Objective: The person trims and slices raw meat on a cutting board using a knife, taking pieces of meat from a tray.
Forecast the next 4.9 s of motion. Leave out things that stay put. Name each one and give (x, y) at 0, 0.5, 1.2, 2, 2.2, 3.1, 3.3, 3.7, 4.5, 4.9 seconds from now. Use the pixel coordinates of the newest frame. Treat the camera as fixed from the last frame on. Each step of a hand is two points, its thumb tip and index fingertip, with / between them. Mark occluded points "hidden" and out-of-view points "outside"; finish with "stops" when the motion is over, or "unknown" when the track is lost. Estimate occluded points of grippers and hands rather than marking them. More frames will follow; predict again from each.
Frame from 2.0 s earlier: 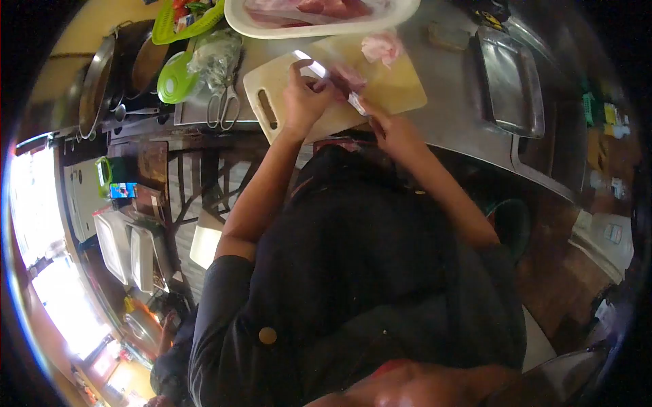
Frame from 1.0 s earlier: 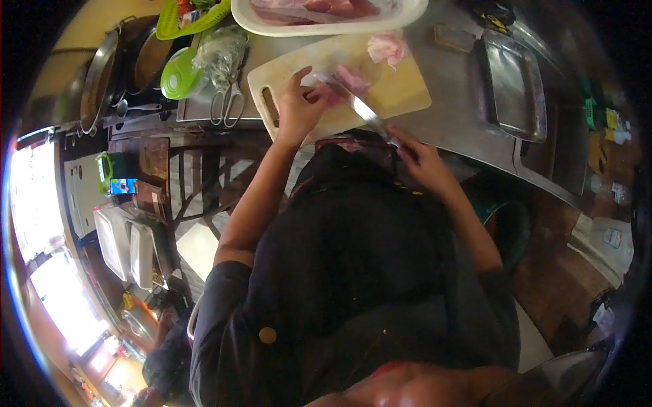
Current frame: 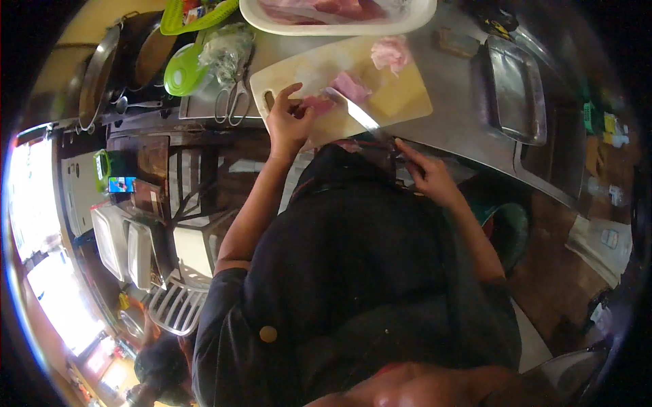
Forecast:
long kitchen knife: (369, 123) (355, 112) (348, 116) (390, 92) (386, 96) (318, 102) (329, 113) (357, 138) (344, 121) (359, 119)
sinewy slice of raw meat: (319, 104) (307, 87) (288, 101) (326, 86) (316, 96) (308, 98) (313, 97) (315, 99) (313, 100) (318, 101)
left hand: (312, 106)/(300, 87) (308, 83)/(296, 62) (285, 100)/(276, 81) (318, 86)/(319, 71) (309, 98)/(306, 87) (299, 108)/(302, 103) (301, 107)/(302, 103) (302, 106)/(303, 100) (304, 121)/(303, 115) (298, 108)/(302, 102)
right hand: (408, 168)/(398, 143) (384, 145)/(375, 123) (385, 159)/(376, 131) (418, 146)/(413, 119) (418, 154)/(416, 125) (349, 140)/(339, 114) (367, 154)/(354, 126) (404, 186)/(390, 155) (392, 161)/(376, 136) (399, 169)/(391, 140)

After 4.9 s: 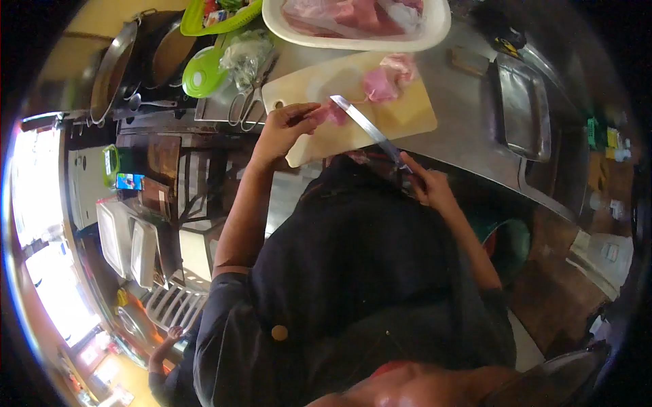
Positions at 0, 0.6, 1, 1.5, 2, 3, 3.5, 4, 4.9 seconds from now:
long kitchen knife: (374, 132) (389, 134) (374, 127) (356, 125) (372, 145) (365, 142) (350, 134) (373, 119) (395, 125)
left hand: (318, 118)/(321, 113) outside (334, 102)/(332, 98) (326, 121)/(333, 117) (328, 117)/(329, 114) (332, 122)/(322, 108) (336, 128)/(331, 119) (332, 124)/(333, 115) (343, 98)/(346, 102)
right hand: (409, 181)/(403, 153) (418, 185)/(416, 156) (410, 176)/(404, 147) (393, 172)/(378, 141) (405, 190)/(395, 159) (402, 183)/(391, 157) (384, 174)/(373, 145) (408, 170)/(400, 138) (416, 182)/(422, 155)

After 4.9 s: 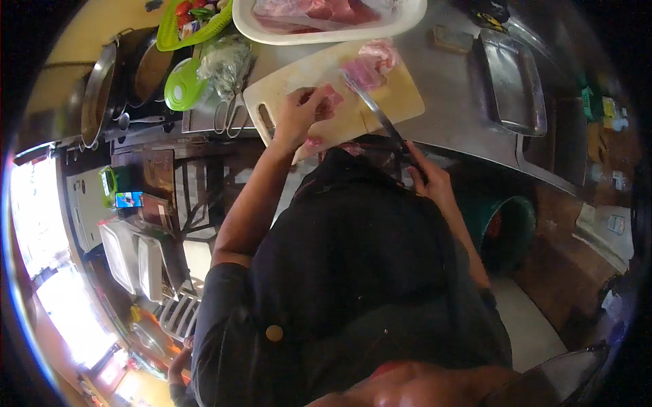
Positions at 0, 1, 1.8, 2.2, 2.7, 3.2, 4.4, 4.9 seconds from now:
long kitchen knife: (380, 114) (362, 125) (382, 114) (403, 111) (448, 122) (448, 122) (436, 110) (442, 110)
sinewy slice of raw meat: (328, 101) (329, 96) (368, 92) (358, 96) (358, 96) (358, 96) (355, 93) (365, 95)
left hand: (324, 93)/(328, 96) (320, 108)/(320, 102) (322, 106)/(318, 105) (332, 84)/(327, 81) (391, 62)/(398, 50) (371, 59)/(374, 54) (341, 83)/(345, 75) (384, 66)/(385, 58)
right hand: (408, 170)/(411, 141) (404, 172)/(391, 144) (414, 161)/(408, 136) (418, 165)/(422, 144) (446, 170)/(452, 152) (448, 164)/(453, 146) (441, 158)/(442, 142) (444, 161)/(447, 145)

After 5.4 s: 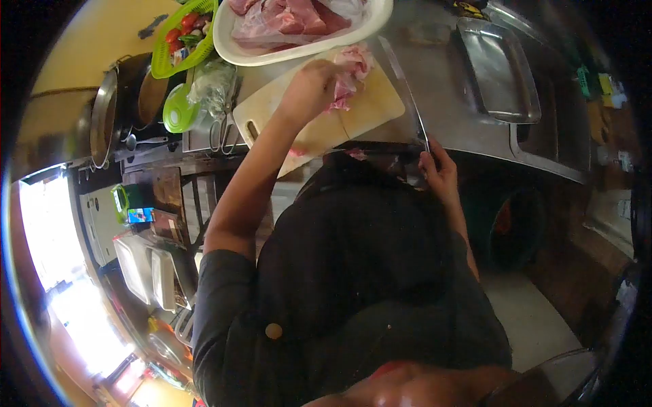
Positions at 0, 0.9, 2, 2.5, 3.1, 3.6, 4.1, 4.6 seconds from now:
long kitchen knife: (413, 104) (403, 105) (417, 105) (394, 107) (315, 125) (300, 119) (318, 128) (292, 116)
pink chunk of raw meat: (344, 86) (344, 86) (344, 86) (331, 87) (292, 110) (291, 108) (296, 112) (289, 110)
left hand: (335, 88)/(347, 73) (299, 145)/(298, 127) (329, 72)/(330, 60) (338, 88)/(325, 75) (276, 122)/(275, 115) (280, 120)/(281, 116) (280, 123)/(280, 119) (281, 125)/(283, 122)
right hand: (422, 154)/(426, 136) (413, 151)/(416, 133) (425, 157)/(428, 140) (408, 160)/(412, 141) (356, 164)/(339, 136) (336, 150)/(317, 126) (362, 168)/(344, 145) (329, 144)/(310, 123)

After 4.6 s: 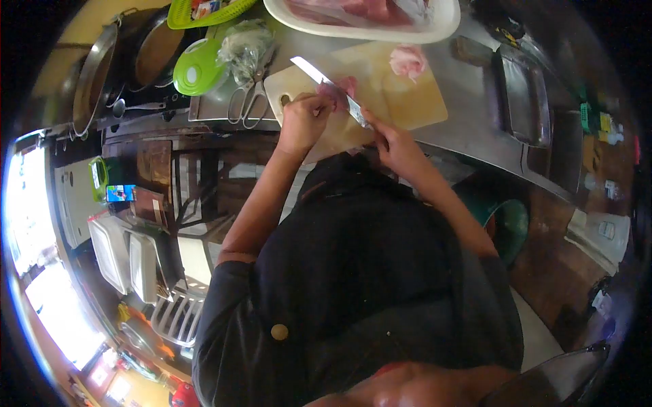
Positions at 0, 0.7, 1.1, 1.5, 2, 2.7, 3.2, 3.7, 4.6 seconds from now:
long kitchen knife: (343, 99) (379, 138) (387, 142) (380, 130) (349, 112) (396, 150) (351, 119) (347, 115) (382, 107)
pink chunk of raw meat: (339, 92) (343, 100) (351, 104) (349, 103) (344, 97) (344, 101) (343, 98) (343, 97) (373, 80)
left hand: (330, 106)/(331, 103) (328, 112)/(332, 109) (344, 106)/(333, 93) (337, 108)/(321, 100) (329, 105)/(322, 104) (317, 101)/(307, 100) (327, 109)/(323, 105) (326, 104)/(317, 95) (321, 102)/(315, 98)
right hand: (377, 136)/(363, 111) (413, 181)/(404, 155) (439, 186)/(416, 165) (426, 183)/(412, 154) (383, 154)/(368, 122) (445, 196)/(432, 166) (383, 161)/(371, 132) (378, 154)/(368, 126) (409, 160)/(406, 130)

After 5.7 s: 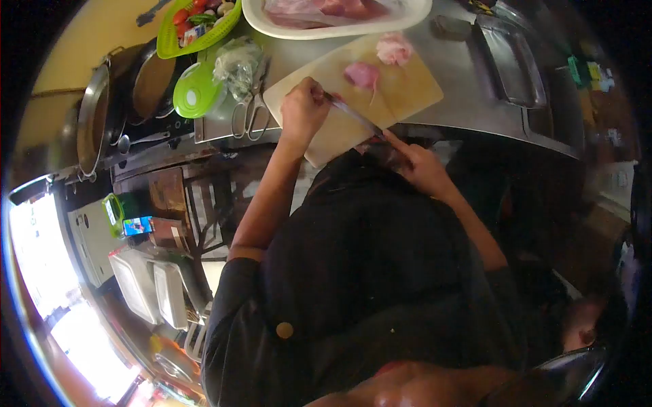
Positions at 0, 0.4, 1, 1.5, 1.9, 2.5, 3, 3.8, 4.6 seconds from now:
long kitchen knife: (363, 120) (370, 130) (402, 125) (399, 121) (380, 121) (365, 130) (362, 138) (368, 145) (403, 139)
thin strip of raw meat: (331, 98) (325, 97) (334, 85) (341, 76) (338, 93) (338, 93) (338, 98) (337, 97) outside
left hand: (324, 100)/(318, 95) (314, 91)/(306, 83) (341, 111)/(341, 104) (338, 83)/(336, 72) (319, 95)/(321, 79) (325, 96)/(326, 94) (331, 104)/(337, 103) (331, 98)/(332, 97) outside
right hand: (402, 164)/(385, 132) (408, 182)/(401, 152) (423, 185)/(425, 161) (420, 177)/(421, 151) (402, 174)/(402, 146) (375, 186)/(382, 160) (373, 192)/(377, 163) (392, 201)/(391, 174) (410, 203)/(420, 176)

